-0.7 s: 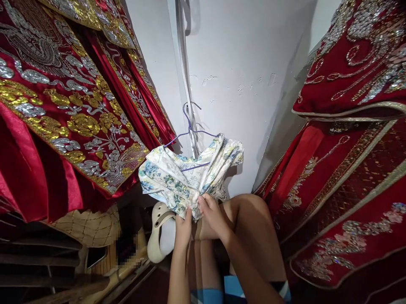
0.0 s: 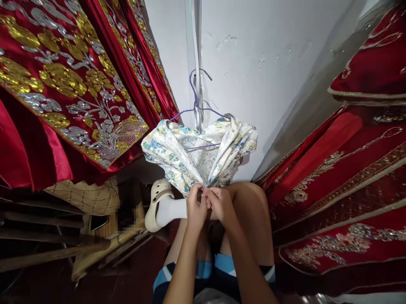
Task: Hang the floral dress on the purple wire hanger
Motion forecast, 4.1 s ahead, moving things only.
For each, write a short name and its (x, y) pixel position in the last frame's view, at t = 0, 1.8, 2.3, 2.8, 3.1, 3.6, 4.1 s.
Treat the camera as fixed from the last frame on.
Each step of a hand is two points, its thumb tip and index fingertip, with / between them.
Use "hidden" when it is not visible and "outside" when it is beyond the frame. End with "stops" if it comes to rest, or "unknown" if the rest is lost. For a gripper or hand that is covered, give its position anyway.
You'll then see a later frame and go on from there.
white floral dress: (198, 159) (202, 167) (217, 189) (209, 208) (198, 179) (181, 168) (186, 167)
left hand: (205, 191)/(206, 193) (175, 179)/(175, 183) (226, 197)/(228, 201) (197, 183)/(208, 197) (174, 181)/(171, 180) (146, 158)/(141, 168) (164, 118)/(163, 122)
right hand: (204, 189)/(201, 200) (211, 189)/(214, 198) (205, 175)/(205, 180) unknown

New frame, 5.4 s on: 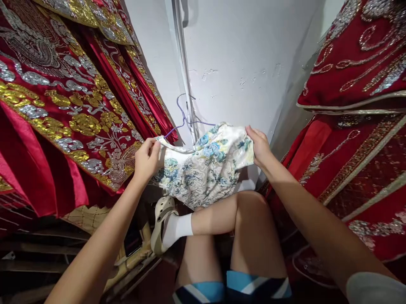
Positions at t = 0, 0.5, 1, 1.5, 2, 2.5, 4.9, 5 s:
white floral dress: (202, 169) (163, 226) (197, 167) (195, 176) (192, 175) (193, 171) (215, 211) (221, 204)
purple wire hanger: (189, 133) (152, 163) (206, 124) (192, 140) stops
right hand: (245, 124)/(240, 132) (209, 154)/(203, 142) (248, 132)/(241, 141) (237, 140)/(237, 143) (202, 191)/(205, 200) (205, 199)/(208, 206) (225, 216)/(211, 202) (236, 209)/(225, 203)

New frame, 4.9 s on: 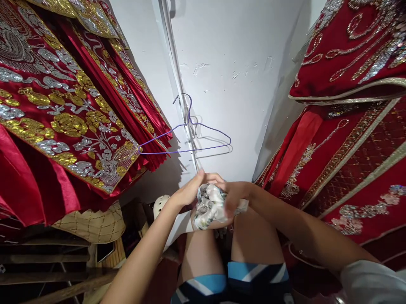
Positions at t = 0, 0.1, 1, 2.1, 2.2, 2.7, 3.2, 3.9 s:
white floral dress: (213, 207) (219, 200) (188, 181) (197, 182) (201, 176) (212, 184) (205, 179) (202, 166)
purple wire hanger: (188, 138) (188, 138) (188, 138) (188, 138) (196, 136) (197, 123) (190, 120) (186, 120)
right hand: (223, 211)/(209, 198) (234, 204)/(223, 198) (205, 150)/(202, 148) (235, 162)/(229, 139) (243, 155)/(240, 132) (259, 143)/(241, 128) (260, 157)/(240, 137) (235, 128)/(223, 136)

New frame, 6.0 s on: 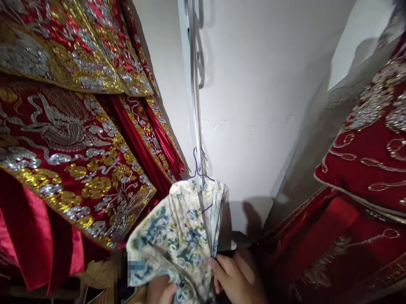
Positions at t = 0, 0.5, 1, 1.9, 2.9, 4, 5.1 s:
white floral dress: (184, 241) (192, 247) (202, 255) (197, 231) (210, 236) outside (198, 241)

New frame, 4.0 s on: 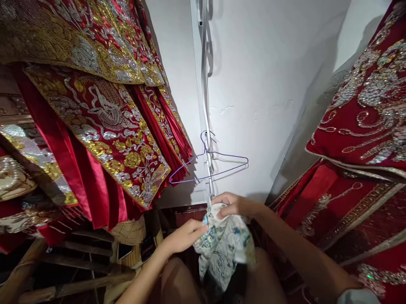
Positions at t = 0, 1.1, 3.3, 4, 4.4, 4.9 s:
white floral dress: (222, 243) (209, 205) (214, 194) (187, 239) (214, 213) (201, 205)
purple wire hanger: (208, 165) (212, 166) (204, 145) (208, 183) (218, 154) (218, 162)
left hand: (206, 223)/(201, 237) (181, 178)/(184, 173) (177, 157)/(174, 158) unknown
right hand: (219, 218)/(215, 216) (236, 183)/(234, 161) unknown

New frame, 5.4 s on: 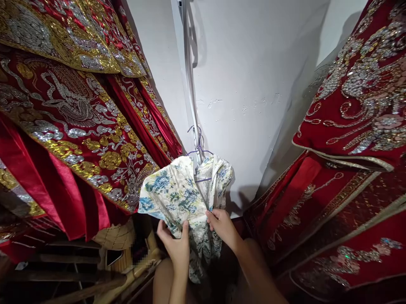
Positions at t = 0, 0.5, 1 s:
white floral dress: (190, 207) (210, 192) (203, 196)
left hand: (185, 220)/(163, 217) (211, 223)/(209, 217) (210, 220)/(209, 226)
right hand: (205, 210)/(209, 224) (207, 218)/(205, 226) (205, 156)/(203, 163)

